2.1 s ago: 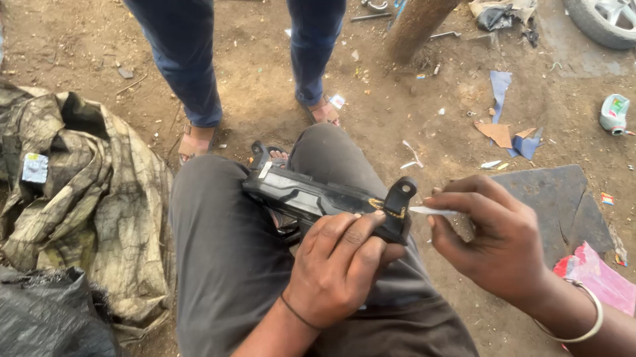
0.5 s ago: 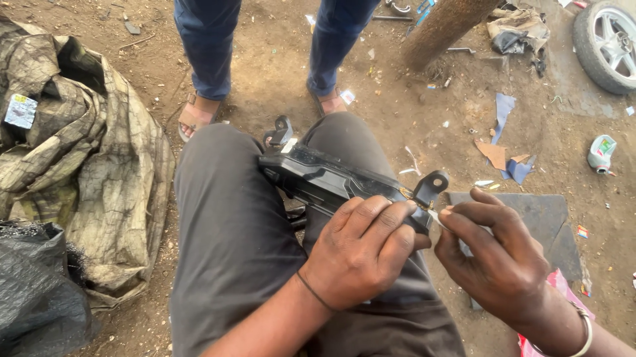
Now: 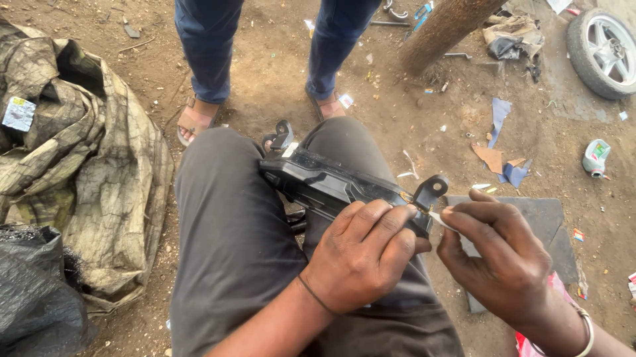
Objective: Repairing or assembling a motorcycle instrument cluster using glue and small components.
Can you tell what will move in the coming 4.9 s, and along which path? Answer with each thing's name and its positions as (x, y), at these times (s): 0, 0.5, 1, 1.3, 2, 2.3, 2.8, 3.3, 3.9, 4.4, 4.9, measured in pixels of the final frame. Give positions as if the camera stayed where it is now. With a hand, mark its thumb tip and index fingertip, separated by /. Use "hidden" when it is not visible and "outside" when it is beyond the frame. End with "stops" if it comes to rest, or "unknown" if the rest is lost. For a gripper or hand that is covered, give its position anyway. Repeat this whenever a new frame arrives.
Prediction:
black motorcycle instrument cluster: (343, 189) (347, 188) (350, 188) (359, 191) (375, 195) (368, 188) (393, 177) (388, 187) (380, 192) (371, 195) (370, 218)
small white glue tube: (442, 221) (447, 217) (493, 209) (468, 232) (463, 252) (445, 304) (426, 286) (438, 294) (438, 294) (438, 294) hidden
tiny yellowish stick piece: hidden hidden hidden hidden hidden hidden hidden hidden (443, 235) (420, 225) (398, 216)
left hand: (425, 243)/(405, 231) (428, 244)/(410, 231) (427, 249)/(417, 222) (431, 251)/(391, 172) (371, 238)/(383, 185) (360, 246)/(388, 191) (367, 236)/(403, 183) (372, 234)/(400, 193) (363, 230)/(383, 177) (356, 230)/(375, 175) (353, 248)/(374, 186)
right hand: (447, 223)/(448, 213) (452, 223)/(455, 209) (482, 223)/(487, 203) (464, 245)/(462, 230) (454, 267)/(453, 255) (443, 311)/(446, 302) (427, 297)/(434, 286) (467, 279)/(471, 264) (446, 236)/(457, 228) (453, 236)/(461, 242) (410, 230)/(404, 219)

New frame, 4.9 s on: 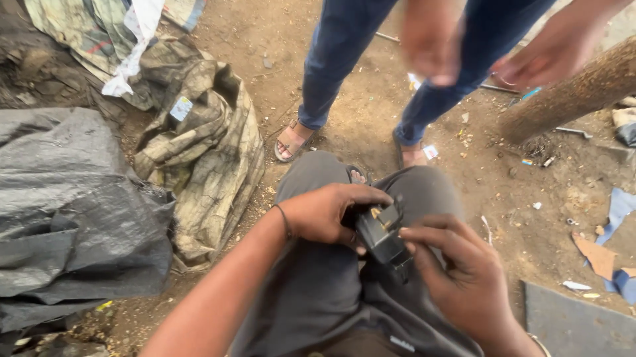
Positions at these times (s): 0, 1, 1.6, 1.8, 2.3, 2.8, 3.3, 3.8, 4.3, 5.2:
black motorcycle instrument cluster: (381, 230) (378, 225) (380, 226) (381, 226) (384, 228) (382, 230) (385, 226) (395, 234) (399, 236) (400, 230)
tiny yellowish stick piece: (402, 230) (395, 233) (401, 238) (401, 239) (404, 241) (409, 239) (398, 237) (401, 248) hidden hidden
left hand: (358, 252)/(391, 202) (396, 273)/(383, 231) (384, 276)/(393, 233) (386, 276)/(393, 235) (386, 278)/(396, 235) (383, 279)/(396, 235) (392, 279)/(402, 234) (391, 255)/(395, 238) (389, 254)/(395, 240) (394, 236)/(401, 225)
right hand: (412, 247)/(407, 233) (409, 252)/(415, 238) (411, 251)/(414, 245) (411, 257)/(411, 247) (411, 258)/(413, 249) (415, 259)/(408, 242) (419, 278)/(407, 243) (414, 277)/(407, 254) (414, 279)/(405, 247) outside

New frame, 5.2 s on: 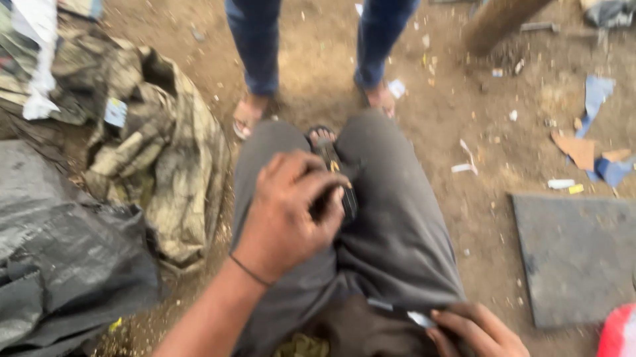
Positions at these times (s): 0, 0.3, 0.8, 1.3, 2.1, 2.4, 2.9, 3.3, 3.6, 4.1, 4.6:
black motorcycle instrument cluster: (340, 188) (340, 187) (333, 178) (330, 175) (328, 176) (330, 175) (332, 177) stops
small white glue tube: (420, 319) (430, 320) (368, 195) (365, 194) (369, 192) (366, 198) (362, 197) (364, 200) (362, 203) (363, 198) (381, 199)
right hand: (432, 324)/(441, 314) (430, 320)/(439, 314) (371, 204)/(376, 192) (369, 202)/(374, 190) (368, 199)/(375, 187) (371, 202)/(377, 194) (363, 199)/(372, 190) (368, 208)/(376, 198) (364, 206)/(372, 196) (366, 202)/(372, 192) (379, 201)/(386, 188)

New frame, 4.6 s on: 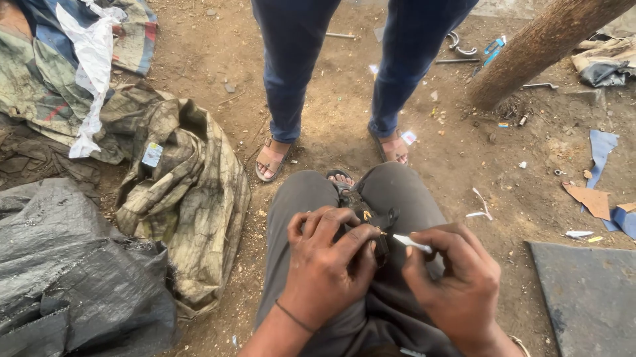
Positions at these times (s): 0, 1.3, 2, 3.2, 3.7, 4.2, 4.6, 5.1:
black motorcycle instrument cluster: (368, 224) (364, 232) (357, 232) (349, 238) (355, 234) (349, 233) (338, 230) (331, 239)
small white glue tube: (411, 243) (402, 239) (400, 238) (386, 237) (414, 240) (398, 238) (397, 237) (405, 236)
left hand: (370, 246)/(372, 234) (379, 267)/(372, 234) (376, 267)/(369, 233) (375, 265)/(355, 217) (380, 264)/(359, 227) (384, 263)/(361, 229) (384, 264)/(367, 227) (386, 268)/(364, 233)
right hand: (410, 245)/(416, 233) (404, 244)/(406, 234) (403, 242)/(406, 234) (394, 246)/(400, 236) (412, 245)/(420, 239) (400, 242)/(408, 233) (400, 240)/(405, 231) (407, 237)/(414, 230)

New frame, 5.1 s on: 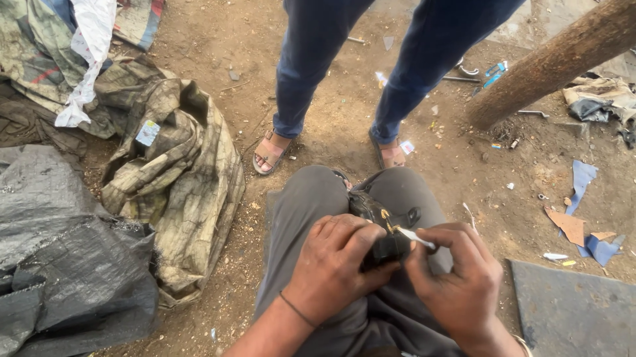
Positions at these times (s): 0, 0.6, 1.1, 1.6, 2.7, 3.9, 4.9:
black motorcycle instrument cluster: (382, 233) (365, 242) (368, 243) (367, 251) (397, 213) stops
small white glue tube: (415, 238) (410, 228) (409, 228) (420, 235) (462, 310) (408, 324) hidden
left hand: (392, 268)/(378, 231) (385, 269)/(380, 221) (382, 268)/(386, 223) (386, 278)/(380, 232) (340, 250)/(330, 250) (321, 216)/(315, 210) (358, 267)/(352, 257)
right hand: (417, 239)/(426, 233) (412, 237)/(412, 221) (411, 237)/(412, 223) (421, 239)/(424, 229) (458, 311)/(455, 297) (420, 334)/(423, 329) (384, 270)/(391, 243)

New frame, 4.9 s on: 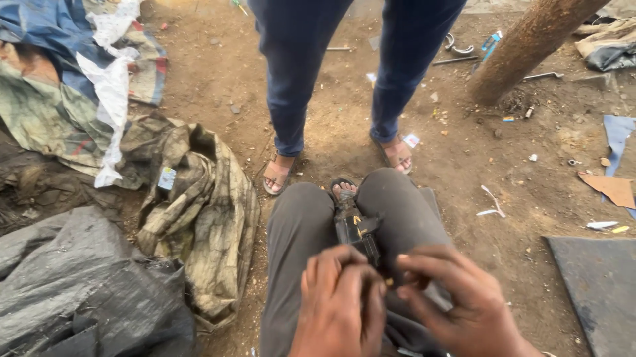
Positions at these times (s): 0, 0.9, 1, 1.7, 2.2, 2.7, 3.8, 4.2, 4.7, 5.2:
black motorcycle instrument cluster: (357, 233) (362, 235) (358, 230) (421, 272) (426, 268) (420, 265) (430, 263) (433, 259) (438, 262) (439, 266)
tiny yellowish stick piece: (389, 282) (414, 220) (413, 231) (465, 315) hidden hidden hidden hidden hidden hidden
left hand: (378, 286)/(371, 277) (382, 254)/(333, 214) (375, 248)/(336, 197) (400, 312)/(399, 213) (408, 306)/(413, 221) (413, 284)/(408, 194) (431, 263)/(411, 200) (426, 264)/(410, 199) (425, 265)/(415, 215) (436, 263)/(420, 222)
right hand: (408, 287)/(409, 260) (420, 224)/(414, 217) (423, 236)/(419, 225) (465, 312)/(479, 303) (457, 299)/(463, 294) (473, 261)/(459, 242) (455, 271)/(450, 254) (478, 275)/(457, 251) (496, 277)/(459, 246) (501, 279)/(460, 251)

